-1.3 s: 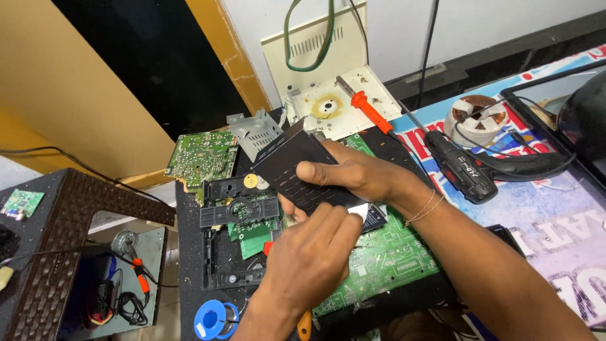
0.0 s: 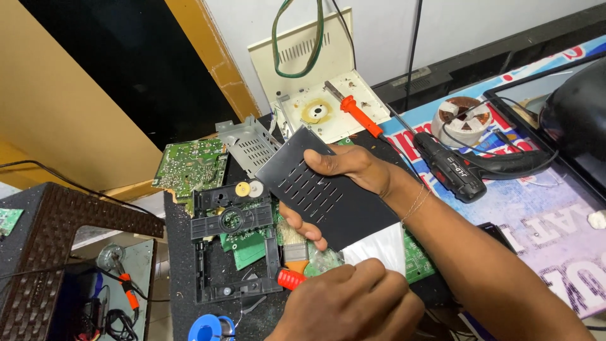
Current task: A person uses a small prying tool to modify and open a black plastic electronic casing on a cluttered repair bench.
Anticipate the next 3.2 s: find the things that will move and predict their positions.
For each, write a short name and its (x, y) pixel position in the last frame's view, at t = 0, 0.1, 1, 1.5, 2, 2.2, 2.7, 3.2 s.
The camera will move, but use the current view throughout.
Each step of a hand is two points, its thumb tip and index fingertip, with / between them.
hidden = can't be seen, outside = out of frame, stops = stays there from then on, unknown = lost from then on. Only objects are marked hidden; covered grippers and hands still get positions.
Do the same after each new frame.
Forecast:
black vented casing: (327, 191) (327, 189) (347, 170) (366, 140) (367, 139) (358, 137) (336, 145) (337, 158)
white sticker sheet: (377, 249) (379, 251) (390, 258) (367, 238) (367, 240) (346, 226) (329, 226) (358, 254)
red utility knife: (294, 280) (296, 282) (299, 289) (311, 290) (323, 291) (293, 262) (302, 233) (325, 241)
left hand: (408, 289)/(393, 310) (416, 292)/(396, 314) (420, 299)/(399, 327) (320, 295)/(339, 287) (344, 285)/(346, 286) (342, 243)/(322, 262) (348, 212)/(322, 208) (348, 226)/(330, 240)
right hand: (306, 154)/(295, 198) (304, 154)/(298, 218) (332, 120)/(315, 192) (366, 82)/(326, 130) (364, 83)/(324, 125) (360, 81)/(310, 117) (342, 97)/(296, 148) (334, 112)/(296, 152)

